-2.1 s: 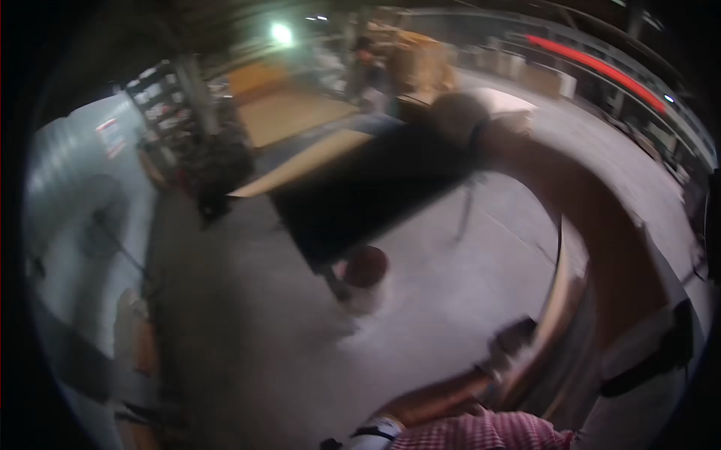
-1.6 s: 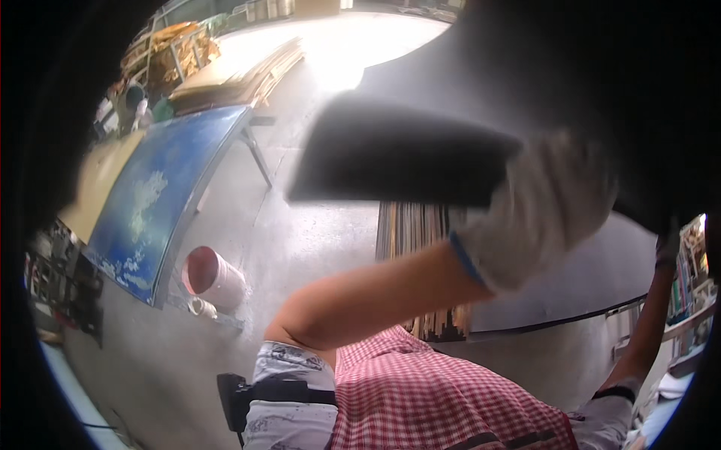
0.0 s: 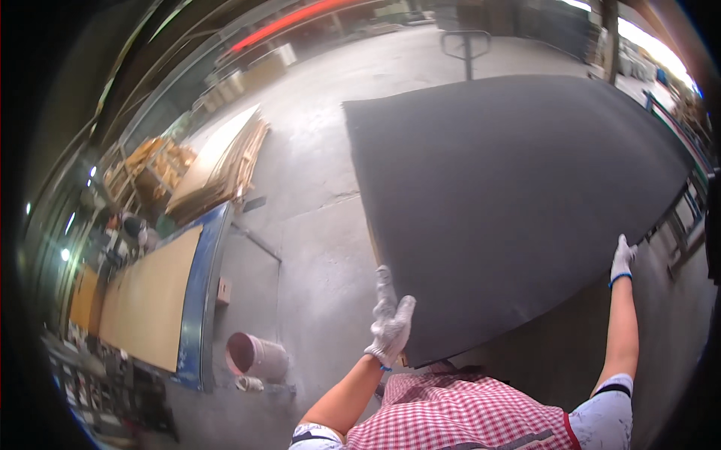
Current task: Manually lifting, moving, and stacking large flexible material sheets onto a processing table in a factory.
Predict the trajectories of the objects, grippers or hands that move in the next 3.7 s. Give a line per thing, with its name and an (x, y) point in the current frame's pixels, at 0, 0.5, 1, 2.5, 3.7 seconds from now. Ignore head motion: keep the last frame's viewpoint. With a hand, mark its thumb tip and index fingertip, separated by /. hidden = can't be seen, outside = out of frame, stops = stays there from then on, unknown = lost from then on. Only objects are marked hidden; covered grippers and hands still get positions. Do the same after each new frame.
large flexible sheet, tan and black: (518, 202) (456, 195) (456, 195) (456, 195) hidden
large flexible sheet, tan and black: (146, 298) (146, 298) (146, 298) (379, 169) (591, 236)
left hand: (410, 301)/(384, 273) (350, 340)/(340, 330) (269, 417)/(272, 418) (424, 273)/(420, 267) (364, 288)/(343, 262)

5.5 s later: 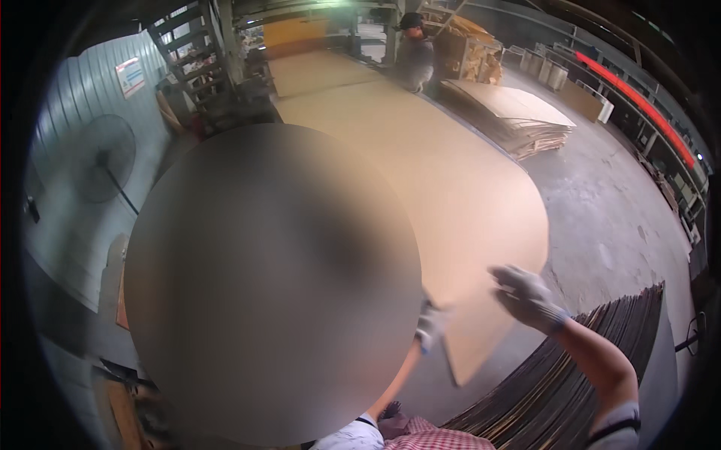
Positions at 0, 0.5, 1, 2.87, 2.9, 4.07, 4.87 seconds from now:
large flexible sheet, tan and black: (434, 186) (658, 205) hidden hidden hidden hidden hidden
large flexible sheet, tan and black: (321, 71) (321, 71) (321, 71) (321, 71) (321, 71) (484, 160) hidden
left hand: (466, 312)/(466, 308) (567, 371)/(562, 369) unknown
right hand: (521, 290)/(520, 272) (658, 133)/(659, 131) unknown

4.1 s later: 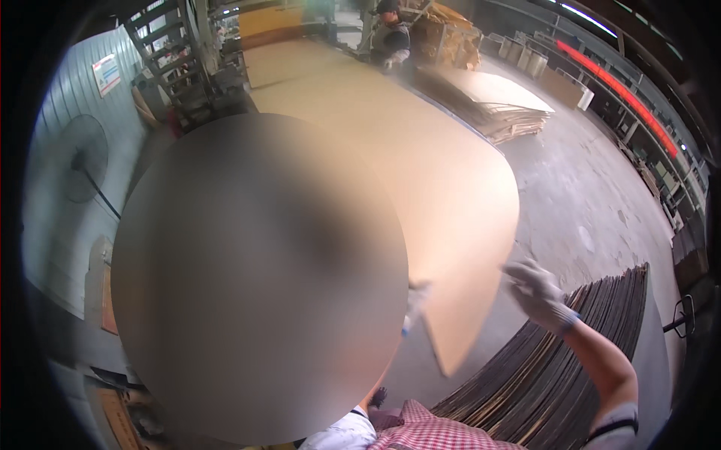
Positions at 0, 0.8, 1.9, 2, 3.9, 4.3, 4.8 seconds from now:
large flexible sheet, tan and black: (411, 174) (700, 295) hidden hidden (656, 352) stops
large flexible sheet, tan and black: hidden hidden hidden hidden (401, 167) (505, 124) hidden

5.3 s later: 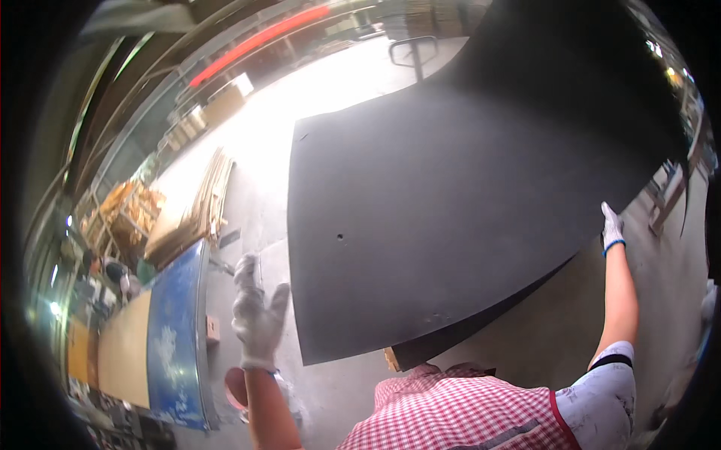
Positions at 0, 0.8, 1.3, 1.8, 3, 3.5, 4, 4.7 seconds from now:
large flexible sheet, tan and black: (467, 197) (491, 187) (434, 195) (434, 195) (434, 195) (434, 195) hidden hidden
large flexible sheet, tan and black: (124, 351) (124, 351) (124, 351) (124, 351) (118, 387) (301, 113) (426, 199) (495, 186)
left hand: (293, 289)/(274, 268) (362, 288)/(353, 271) (366, 284)/(343, 267) (326, 402)/(331, 400) (284, 350)/(279, 347) (249, 220)/(241, 205) (347, 322)/(338, 282) (326, 289)/(318, 272)
right hand: (605, 204)/(608, 209) (600, 195)/(617, 206) (568, 182)/(578, 155) (345, 190)/(319, 177) (137, 352)/(138, 349) (555, 24)/(554, 24) (604, 191)/(601, 190) (598, 194)/(614, 201)

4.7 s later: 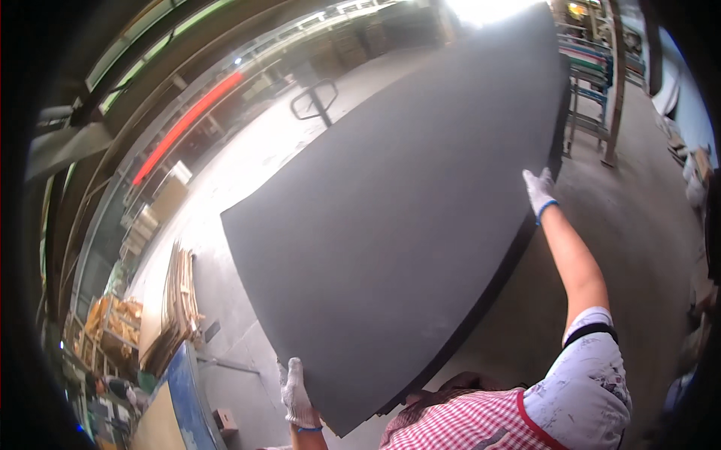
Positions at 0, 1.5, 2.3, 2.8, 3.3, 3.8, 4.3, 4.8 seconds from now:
large flexible sheet, tan and black: (406, 225) (226, 280) (226, 280) (226, 280) hidden hidden hidden hidden
large flexible sheet, tan and black: (158, 425) (158, 425) (130, 441) (257, 249) (362, 298) (318, 352) (324, 331) (187, 384)
left hand: (297, 364)/(287, 350) outside (262, 413)/(262, 414) (238, 377)/(230, 377) (251, 419)/(231, 407) (291, 414)/(270, 400) (300, 402)/(281, 390) (321, 435)/(322, 431)
right hand: (529, 170)/(550, 168) (239, 307)/(225, 305) (113, 382)/(112, 377) (460, 99)/(453, 99) (511, 242)/(525, 237) (497, 246)/(522, 239) (515, 226)/(533, 220) (341, 243)/(323, 229)

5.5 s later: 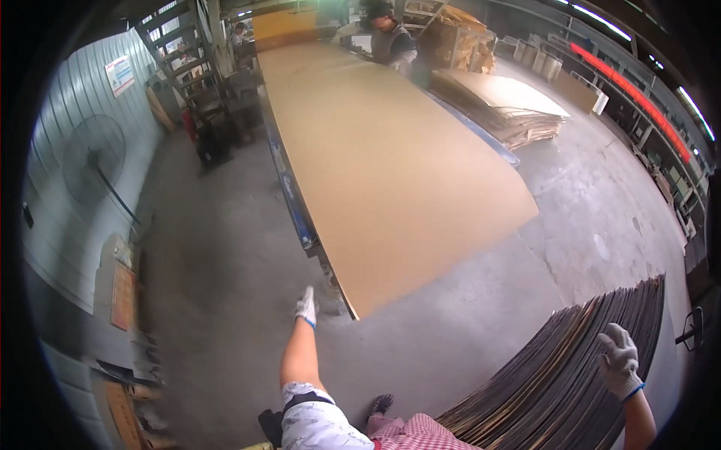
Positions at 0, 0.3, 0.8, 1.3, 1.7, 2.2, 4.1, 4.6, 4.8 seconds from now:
large flexible sheet, tan and black: (383, 169) (408, 186) (590, 159) hidden outside hidden (664, 339) (664, 339) hidden
large flexible sheet, tan and black: hidden (300, 71) (300, 71) (300, 71) (300, 71) (300, 71) (363, 138) (410, 108) (459, 123)
left hand: (308, 289)/(315, 297) (407, 292)/(408, 291) (546, 386)/(534, 385) unknown
right hand: (610, 357)/(609, 336) (506, 318)/(499, 294) (642, 102)/(649, 102) unknown

